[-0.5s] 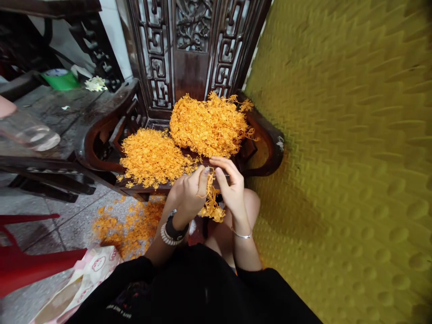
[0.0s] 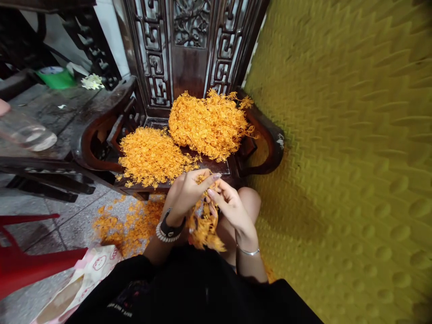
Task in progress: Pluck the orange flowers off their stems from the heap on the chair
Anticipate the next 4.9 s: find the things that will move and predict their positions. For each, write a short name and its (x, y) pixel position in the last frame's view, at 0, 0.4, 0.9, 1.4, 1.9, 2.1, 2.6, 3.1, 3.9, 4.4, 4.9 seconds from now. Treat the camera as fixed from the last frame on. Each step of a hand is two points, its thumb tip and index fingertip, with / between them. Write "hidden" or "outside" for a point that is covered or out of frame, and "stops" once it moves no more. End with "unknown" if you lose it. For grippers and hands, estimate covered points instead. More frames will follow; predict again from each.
orange flower sprig: (206, 216) (211, 219) (225, 221) (243, 191) (235, 191) (229, 183) (224, 178) (218, 185) (219, 186) (212, 187) (213, 201)
right hand: (209, 188)/(208, 191) (223, 185)/(223, 200) (265, 183)/(258, 200) (270, 163)/(258, 172) (253, 164)/(254, 159) (250, 161)/(252, 157) (236, 171)/(241, 152) (230, 181)/(227, 169) (223, 187)/(228, 172) (214, 191)/(211, 188) (210, 198)/(211, 197)

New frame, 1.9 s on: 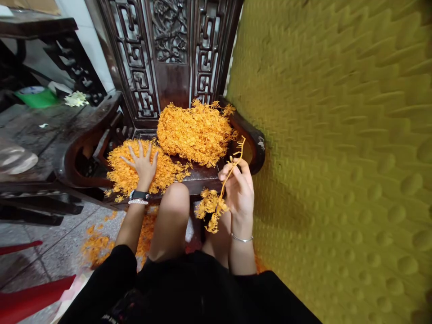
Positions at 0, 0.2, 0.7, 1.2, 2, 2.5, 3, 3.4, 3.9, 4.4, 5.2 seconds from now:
orange flower sprig: (221, 193) (215, 187) (210, 183) (205, 190) (207, 191) (201, 192) (203, 206) (189, 212) (195, 222) (191, 218) (219, 219)
left hand: (156, 153)/(151, 144) (164, 151)/(163, 145) (208, 174)/(212, 177) (195, 174)/(190, 192) (202, 177)/(204, 174) (189, 181)/(195, 180) (190, 184)/(184, 197) (181, 171)/(172, 191) (197, 192)/(188, 206) (177, 179)/(159, 199) (123, 114)/(125, 133)
right hand: (235, 167)/(235, 162) (232, 165)/(233, 160) (220, 174)/(224, 156) (215, 185)/(212, 174) (210, 192)/(214, 176) (203, 196)/(199, 193) (199, 203)/(201, 202) (203, 214)/(207, 223) (213, 218)/(214, 222) (198, 212)/(202, 225) (243, 196)/(240, 206)

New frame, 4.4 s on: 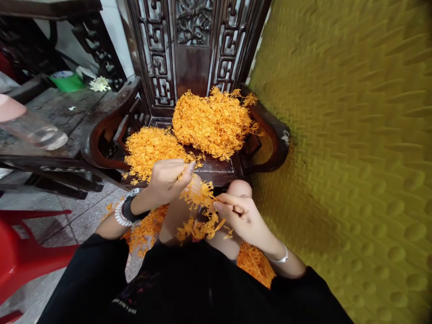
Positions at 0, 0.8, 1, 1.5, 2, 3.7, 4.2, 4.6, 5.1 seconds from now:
orange flower sprig: (205, 209) (233, 214) (225, 212) (223, 209) (210, 206) (211, 233) (216, 201) (216, 208) (224, 201)
left hand: (193, 168)/(175, 186) (143, 99)/(145, 120) (162, 128)/(159, 126) (154, 132)/(152, 132) (214, 163)/(218, 170) (120, 142)/(142, 155) unknown
right hand: (213, 204)/(216, 217) (262, 193)/(257, 203) (246, 181)/(243, 188) (243, 177)/(239, 184) (214, 176)/(212, 182) (230, 196)/(231, 211) (227, 185)/(227, 192) (234, 184)/(232, 202) (245, 172)/(241, 192)

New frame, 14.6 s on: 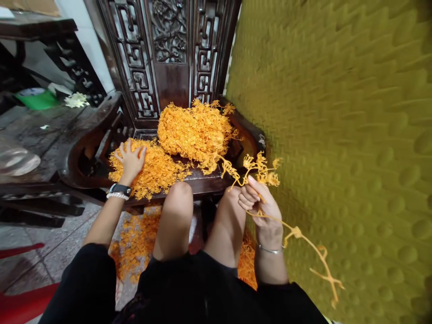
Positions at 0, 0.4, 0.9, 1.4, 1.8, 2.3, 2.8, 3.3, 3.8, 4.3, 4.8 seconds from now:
orange flower sprig: (257, 189) (234, 179) (226, 182) (252, 192) (318, 194) (241, 180) (270, 201) (246, 200) (238, 200) (219, 195) (214, 200)
left hand: (144, 149)/(142, 150) (163, 164)/(186, 144) (207, 188)/(213, 186) (189, 220)/(185, 232) (91, 179)/(93, 199) (179, 174)/(181, 169) (111, 116)/(123, 139) (148, 150)/(145, 148) (143, 147)/(137, 139) (186, 158)/(189, 139) (218, 178)/(211, 187)
right hand: (248, 175)/(258, 199) (226, 172)/(236, 192) (216, 177)/(228, 194) (249, 188)/(268, 207) (295, 181)/(305, 208) (235, 178)/(249, 197) (253, 199)/(259, 215) (236, 194)/(252, 211) (227, 197)/(243, 212) (212, 200)/(224, 208) (206, 204)/(220, 212)

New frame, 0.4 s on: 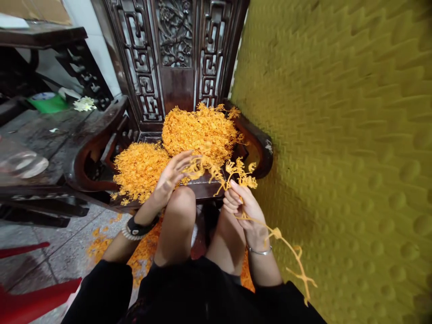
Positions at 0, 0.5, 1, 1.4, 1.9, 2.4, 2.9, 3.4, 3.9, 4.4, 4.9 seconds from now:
orange flower sprig: (240, 189) (231, 192) (259, 204) (331, 209) (247, 192) (278, 214) (252, 212) (243, 212) (224, 205) (218, 209) (211, 215)
left hand: (166, 174)/(190, 152) (212, 198)/(217, 196) (192, 232)/(187, 244) (94, 188)/(96, 207) (183, 185)/(185, 178) (116, 123)/(127, 145) (152, 154)/(149, 152) (147, 152)/(141, 143) (190, 165)/(193, 145) (223, 187)/(214, 195) (186, 139)/(177, 160)
right hand: (231, 181)/(241, 203) (220, 186)/(232, 204) (256, 200)/(276, 220) (306, 194)/(317, 223) (240, 189)/(256, 208) (260, 212)/(266, 228) (241, 205)/(258, 223) (232, 208)/(249, 224) (215, 209)/(229, 218) (210, 213)/(225, 222) (213, 215)/(225, 235)

